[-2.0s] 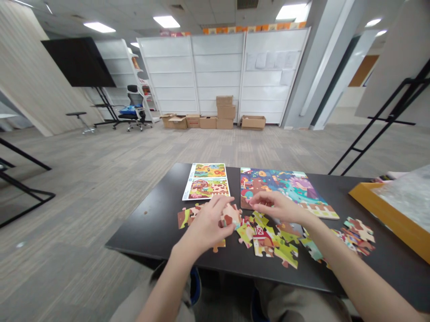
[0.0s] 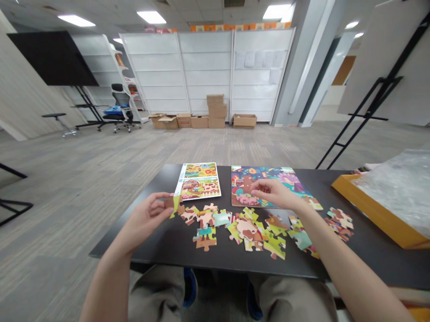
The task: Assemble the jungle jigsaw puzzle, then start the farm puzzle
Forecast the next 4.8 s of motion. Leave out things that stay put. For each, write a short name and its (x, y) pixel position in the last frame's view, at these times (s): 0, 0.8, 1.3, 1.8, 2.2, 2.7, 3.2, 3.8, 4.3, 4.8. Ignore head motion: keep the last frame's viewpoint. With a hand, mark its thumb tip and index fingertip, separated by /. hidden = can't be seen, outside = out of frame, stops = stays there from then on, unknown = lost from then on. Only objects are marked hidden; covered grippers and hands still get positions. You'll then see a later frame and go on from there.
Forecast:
brown and lime green puzzle piece: (175, 206) (244, 195) (266, 194) (266, 199) stops
pink, brown and green puzzle piece: (206, 217) hidden hidden hidden hidden hidden hidden (206, 216) (207, 215) (233, 204)
left hand: (177, 209)/(171, 198) (242, 197)/(238, 198) (243, 209)/(245, 206) (243, 211)/(244, 207) (242, 211)/(243, 207) (238, 208)/(239, 205) (236, 207)/(239, 205) (203, 219)/(203, 208) (205, 211)/(207, 206) (229, 202)/(225, 199)
right hand: (251, 192)/(252, 195) (249, 198)/(248, 194) (266, 194)/(267, 195) (262, 198)/(265, 196) (261, 199)/(264, 198) (260, 208)/(260, 198) (260, 207)/(260, 198) (259, 189)/(261, 189) (261, 183)/(263, 186) (252, 191)/(253, 195)

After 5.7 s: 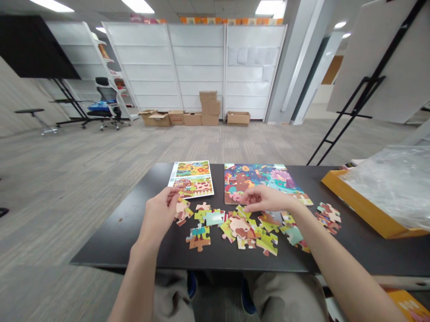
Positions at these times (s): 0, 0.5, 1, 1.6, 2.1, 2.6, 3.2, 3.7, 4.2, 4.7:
pink, brown and green puzzle piece: (181, 211) (163, 224) hidden hidden (162, 225) stops
cow-spotted puzzle piece with green edge: (181, 214) (181, 214) (182, 214) (195, 204) (228, 206) (240, 204) (217, 202) (207, 207) (213, 207) (212, 210)
left hand: (178, 195)/(180, 192) (161, 209)/(166, 208) (184, 220)/(180, 207) (192, 212)/(193, 196) (221, 215)/(228, 191) (232, 211)/(240, 189) (217, 207)/(217, 190) (209, 211)/(208, 193) (217, 209)/(215, 195) (216, 214)/(213, 201)
right hand: (244, 211)/(243, 208) (245, 203)/(245, 204) (252, 187)/(253, 189) (257, 178)/(256, 181) (254, 180)/(254, 183) (249, 188)/(249, 191) (252, 185)/(253, 189) (270, 178)/(267, 182) (329, 204)/(328, 206) (331, 216)/(326, 211)

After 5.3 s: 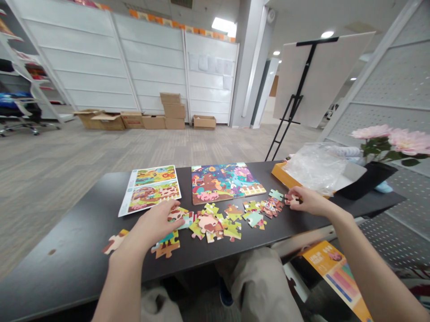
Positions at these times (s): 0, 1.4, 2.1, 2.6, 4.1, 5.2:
cow-spotted puzzle piece with green edge: (177, 214) (162, 210) (141, 229) hidden (143, 227) (143, 227)
red and white striped puzzle piece: (194, 216) (194, 216) (194, 216) (194, 216) (192, 217) (184, 210)
left hand: (182, 218)/(179, 207) (164, 214)/(164, 203) (148, 232)/(145, 226) (181, 228)/(186, 209) (184, 227)/(190, 210) (179, 213)/(186, 199)
right hand: (291, 205)/(289, 198) (225, 202)/(224, 202) (222, 181)/(224, 179) (221, 185)/(222, 183) stops

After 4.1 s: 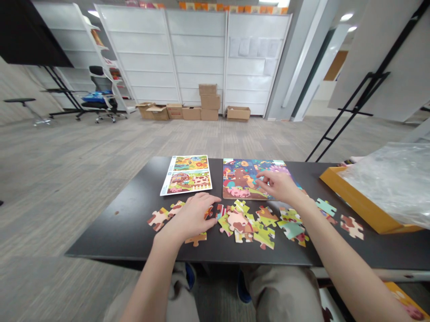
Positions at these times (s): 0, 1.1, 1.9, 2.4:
red and white striped puzzle piece: (220, 210) (215, 202) (257, 198) (265, 210)
left hand: (213, 218)/(219, 203) (210, 205)/(218, 192) (246, 231)/(246, 212) (236, 222)/(239, 209)
right hand: (257, 182)/(256, 180) (257, 180)/(257, 180) (257, 193)/(257, 192) (264, 205)/(265, 206)

